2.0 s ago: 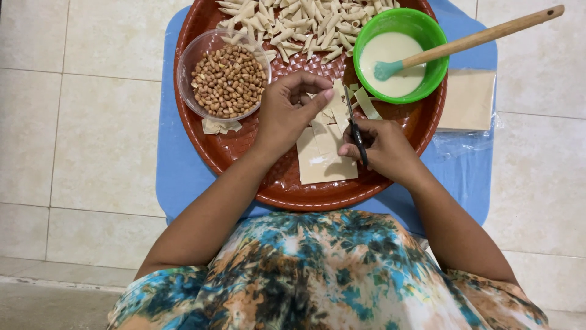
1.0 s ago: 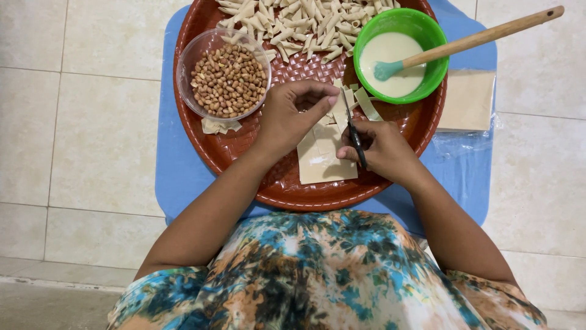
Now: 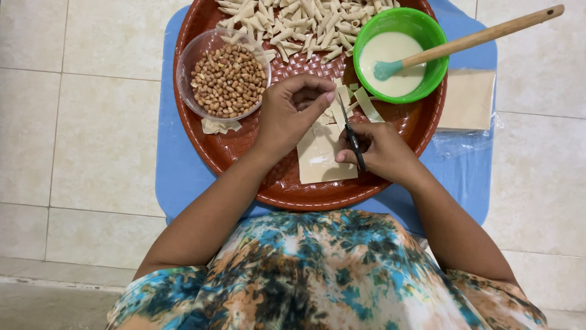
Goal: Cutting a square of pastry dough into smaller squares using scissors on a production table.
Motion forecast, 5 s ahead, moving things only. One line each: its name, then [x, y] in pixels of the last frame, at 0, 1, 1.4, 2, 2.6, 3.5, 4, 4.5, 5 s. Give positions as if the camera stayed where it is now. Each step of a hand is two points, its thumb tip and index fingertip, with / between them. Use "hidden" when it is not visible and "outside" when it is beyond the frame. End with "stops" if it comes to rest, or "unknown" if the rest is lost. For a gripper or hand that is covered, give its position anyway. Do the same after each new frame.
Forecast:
black-handled scissors: [352, 137] [361, 127] [367, 121] [371, 118] [352, 136] [355, 131] [352, 135] stops
pale pastry dough strip: [323, 140] [323, 140] [323, 139] [329, 126] [334, 87] [337, 95] [335, 90] [336, 98] [334, 92]
left hand: [332, 97]/[332, 87] [311, 97]/[322, 89] [310, 136]/[322, 127] [325, 124]/[320, 115] [321, 92]/[332, 76] [325, 102]/[336, 85] [325, 97]/[327, 84] [330, 103]/[333, 91] [327, 94]/[323, 88]
right hand: [334, 161]/[344, 150] [339, 143]/[347, 141] [344, 135]/[352, 135] [347, 131]/[355, 134] [335, 158]/[343, 147] [336, 150]/[346, 146] [334, 157]/[345, 146] [335, 153]/[346, 146] [335, 160]/[345, 146]

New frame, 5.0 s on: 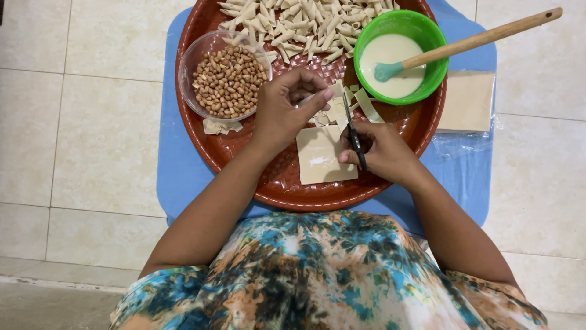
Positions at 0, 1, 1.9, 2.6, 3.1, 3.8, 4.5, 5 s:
left hand: [328, 95]/[324, 89] [334, 106]/[336, 98] [330, 100]/[329, 90] [333, 102]/[325, 89] [329, 104]/[333, 96] [324, 90]/[324, 84] [334, 100]/[333, 94] [336, 104]/[334, 98]

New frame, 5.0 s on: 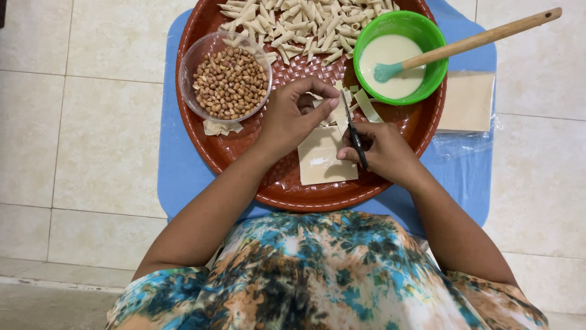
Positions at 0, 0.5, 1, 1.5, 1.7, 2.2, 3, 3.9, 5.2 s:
pale pastry dough strip: [338, 102] [336, 93] [333, 87] [337, 96] stops
left hand: [336, 103]/[334, 97] [326, 97]/[330, 87] [325, 92]/[324, 82] [329, 96]/[334, 87] [330, 96]/[333, 89] [330, 98]/[330, 88] [325, 100]/[323, 94] [329, 99]/[326, 91] [331, 102]/[328, 86]

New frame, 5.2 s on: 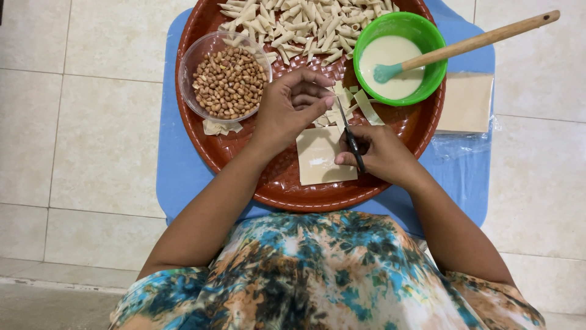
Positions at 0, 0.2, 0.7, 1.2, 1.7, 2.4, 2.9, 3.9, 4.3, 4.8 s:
black-handled scissors: [351, 139] [352, 138] [355, 134] [369, 122] [371, 122] [349, 142] stops
pale pastry dough strip: [367, 107] [367, 107] [367, 107] [367, 107] [335, 98] [331, 105] [332, 108] [334, 98] [333, 92] [335, 91]
left hand: [332, 102]/[329, 86] [332, 101]/[328, 86] [330, 99]/[329, 86] [344, 127]/[362, 101] [332, 97]/[332, 88] [328, 107]/[335, 97] [330, 112]/[338, 101] [328, 101]/[325, 97] [328, 101]/[325, 77] [324, 94]/[328, 84]
right hand: [334, 163]/[345, 151] [334, 161]/[346, 149] [338, 154]/[348, 147] [345, 139]/[356, 137] [346, 138]/[357, 137] [334, 169]/[346, 157] [334, 168]/[346, 156] [335, 161]/[349, 151] stops

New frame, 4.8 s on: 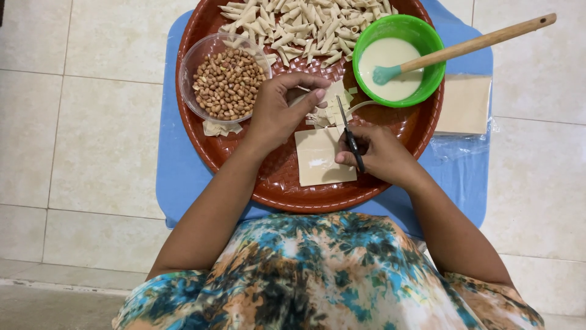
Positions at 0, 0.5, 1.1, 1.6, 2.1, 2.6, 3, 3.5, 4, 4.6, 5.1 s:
pale pastry dough strip: [333, 92] [336, 100] [333, 97] [337, 99] [336, 102] [332, 94] [334, 94] [335, 102] [335, 105] [331, 93] [336, 100]
left hand: [323, 95]/[326, 85] [329, 103]/[333, 93] [326, 100]/[330, 91] [331, 102]/[330, 94] [332, 104]/[330, 100] [325, 96]/[324, 92] [324, 96]/[326, 86] [332, 101]/[328, 90] [329, 102]/[326, 92] [319, 95]/[318, 86] [328, 101]/[325, 96]

